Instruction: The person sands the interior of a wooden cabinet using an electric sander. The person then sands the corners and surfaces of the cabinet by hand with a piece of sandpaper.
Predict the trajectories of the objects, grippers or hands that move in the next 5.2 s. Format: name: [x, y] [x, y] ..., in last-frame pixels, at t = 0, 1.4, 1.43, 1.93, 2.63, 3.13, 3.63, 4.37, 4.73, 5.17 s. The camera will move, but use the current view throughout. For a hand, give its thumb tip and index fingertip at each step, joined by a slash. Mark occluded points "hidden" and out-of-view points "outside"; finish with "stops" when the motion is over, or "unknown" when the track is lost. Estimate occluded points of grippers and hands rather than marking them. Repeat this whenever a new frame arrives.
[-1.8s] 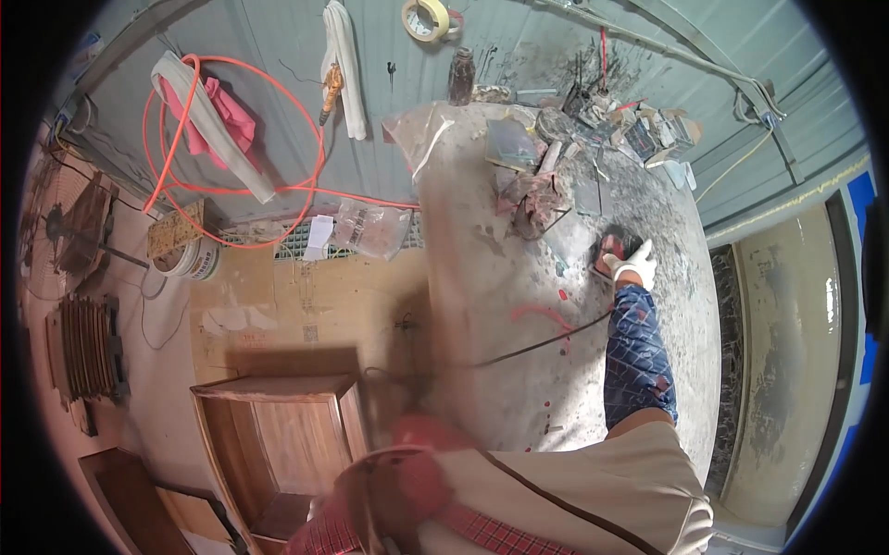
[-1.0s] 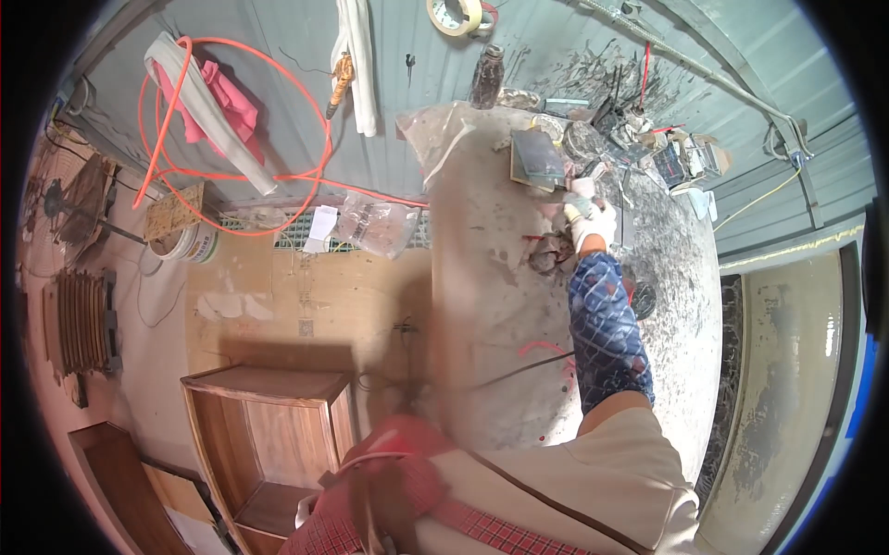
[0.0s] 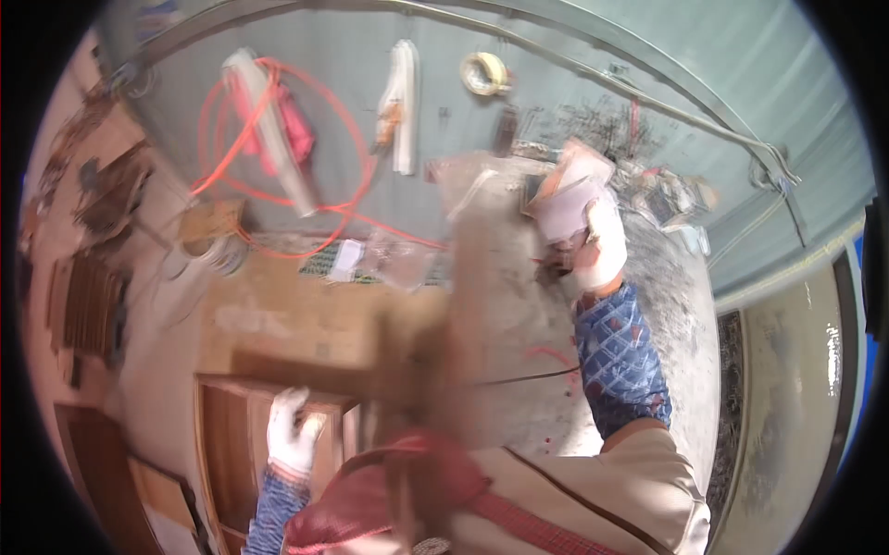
folded piece of sandpaper: [569, 194] [205, 522] [202, 513] [214, 535] [200, 540] [178, 475] [262, 469] [255, 415] [277, 401] [274, 402]
left hand: [316, 419]/[304, 399] [225, 490]/[224, 475] [222, 484]/[222, 471] [226, 485]/[223, 490] [228, 520]/[227, 521] [209, 440]/[212, 455] [285, 450]/[283, 447] [273, 401]/[270, 403] [295, 385]/[295, 384] [290, 385]/[288, 382]
right hand: [593, 212]/[584, 192] [224, 468]/[224, 468] [222, 460]/[221, 462] [238, 486]/[232, 489] [208, 498]/[186, 485] [223, 440]/[207, 455] [232, 410]/[228, 411] [210, 389]/[198, 388] [209, 383]/[191, 376] [215, 380]/[212, 378]

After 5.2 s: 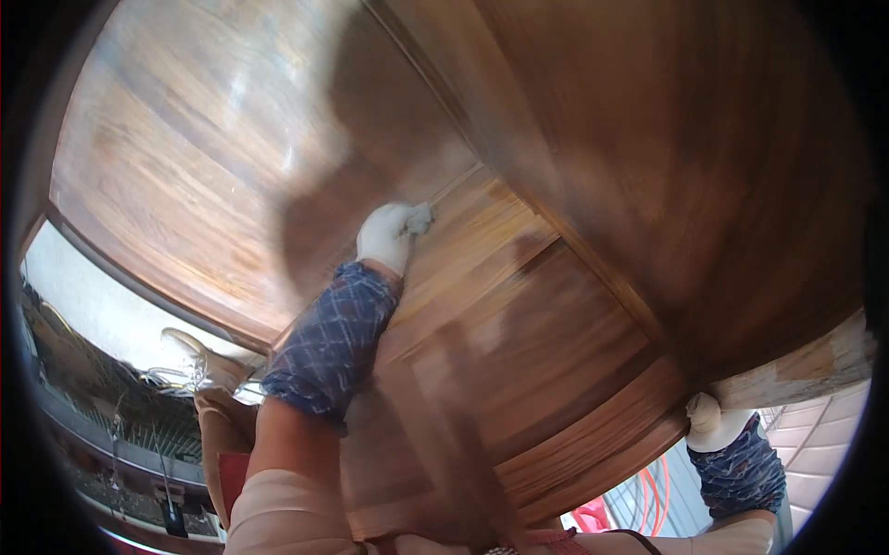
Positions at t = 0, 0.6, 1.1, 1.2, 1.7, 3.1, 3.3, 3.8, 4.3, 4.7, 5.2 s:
folded piece of sandpaper: [420, 218] [558, 231] [500, 182] [517, 198] [621, 296] [506, 191] [503, 194] [400, 272] [422, 220] [345, 277] [491, 303]
left hand: [414, 223]/[422, 220] [549, 235]/[561, 236] [496, 177]/[503, 177] [515, 194]/[522, 194] [616, 312]/[628, 301] [497, 194]/[507, 194] [490, 198]/[505, 195] [405, 273]/[404, 277] [414, 219]/[419, 215] [339, 279]/[339, 278] [474, 299]/[490, 303]
right hand: [669, 422]/[684, 338] [684, 391]/[690, 319] [686, 394]/[677, 345] [691, 403]/[682, 337] [682, 379]/[719, 312] [686, 388]/[689, 339] [690, 390]/[703, 328] [683, 379]/[731, 305] [685, 386]/[699, 319] [684, 393]/[722, 307] [693, 385]/[741, 296]

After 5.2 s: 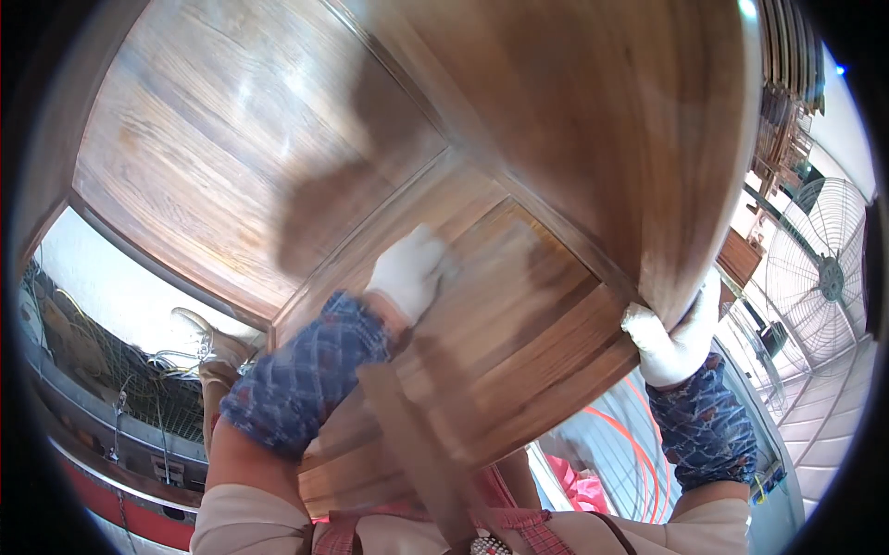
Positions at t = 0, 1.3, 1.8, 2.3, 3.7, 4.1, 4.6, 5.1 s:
folded piece of sandpaper: [446, 266] [577, 274] [277, 356] [496, 231] [420, 181] [291, 302] [242, 302] [89, 196]
left hand: [432, 264]/[445, 266] [577, 278]/[584, 268] [289, 364]/[288, 359] [477, 235]/[480, 228] [407, 184]/[411, 177] [285, 295]/[286, 287] [231, 306]/[231, 309] [94, 211]/[94, 207]
right hand: [623, 320]/[672, 237] [618, 287]/[662, 223] [617, 285]/[647, 219] [649, 280]/[664, 229] [681, 291]/[716, 243] [706, 305]/[730, 268] [691, 302]/[697, 281] unknown

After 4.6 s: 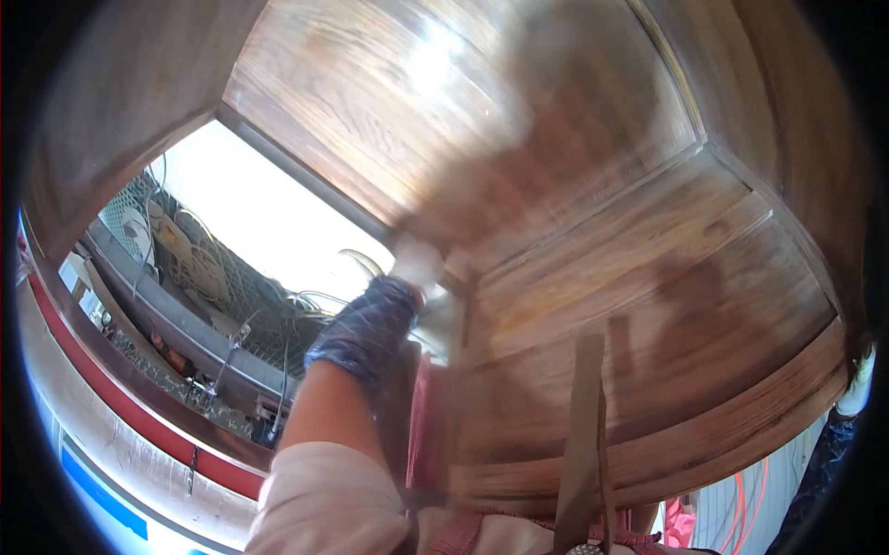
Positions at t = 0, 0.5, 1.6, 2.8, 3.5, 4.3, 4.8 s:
folded piece of sandpaper: [433, 255] [246, 115] [701, 168] [610, 364] [759, 388] [750, 375] [688, 407]
left hand: [420, 257]/[417, 260] [251, 131]/[252, 127] [683, 166]/[690, 164] [615, 362]/[620, 360] [763, 391]/[762, 378] [743, 386]/[752, 365] [664, 436]/[676, 403]

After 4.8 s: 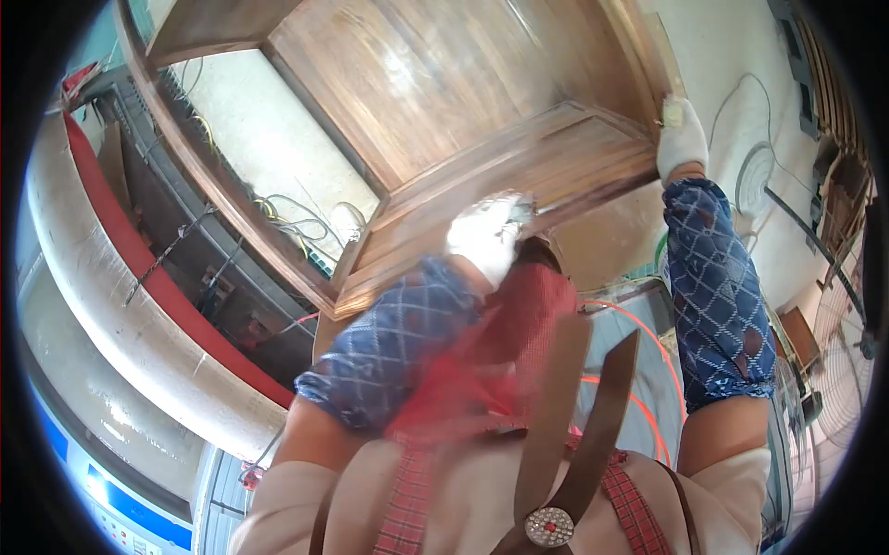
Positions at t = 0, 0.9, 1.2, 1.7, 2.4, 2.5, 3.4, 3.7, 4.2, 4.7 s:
folded piece of sandpaper: [521, 212] [472, 228] [582, 189] [461, 229] [186, 141] [184, 135] [316, 272] [236, 171] [174, 61] [336, 302]
left hand: [505, 236]/[512, 212] [468, 236]/[460, 238] [584, 187]/[580, 178] [471, 234]/[467, 226] [203, 138]/[196, 142] [189, 125]/[184, 130] [318, 278]/[315, 271] [238, 178]/[235, 170] [173, 69]/[166, 68] [344, 309]/[343, 302]
right hand: [669, 97]/[666, 105] [677, 97]/[675, 105] [669, 98]/[664, 107] [658, 96]/[659, 99] [696, 111]/[694, 119] [695, 111]/[694, 118] [574, 149]/[600, 119] [532, 168]/[550, 136] [544, 171]/[567, 141] [533, 177]/[555, 142]

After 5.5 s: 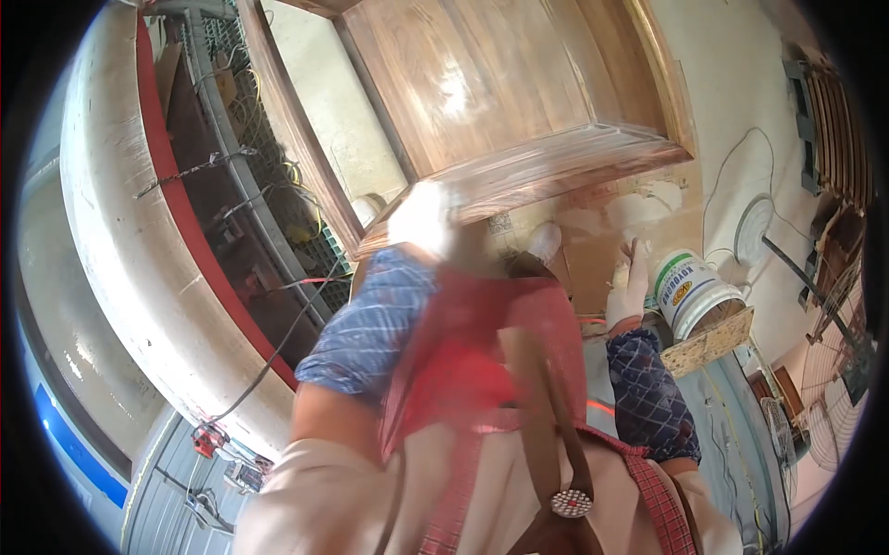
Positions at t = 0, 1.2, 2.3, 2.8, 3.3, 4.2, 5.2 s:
folded piece of sandpaper: [453, 203] [651, 181] [624, 159] [647, 76] [647, 74] outside [646, 71]
left hand: [447, 204]/[451, 191] [641, 195]/[644, 189] [511, 172]/[506, 168] [517, 178]/[511, 168] [523, 175]/[515, 173] [512, 173]/[496, 163] [487, 169]/[473, 170]
right hand: [623, 267]/[638, 240] [588, 324]/[600, 305] [633, 166]/[632, 163] [655, 86]/[648, 80] [654, 73]/[647, 71] outside [654, 73]/[652, 75]

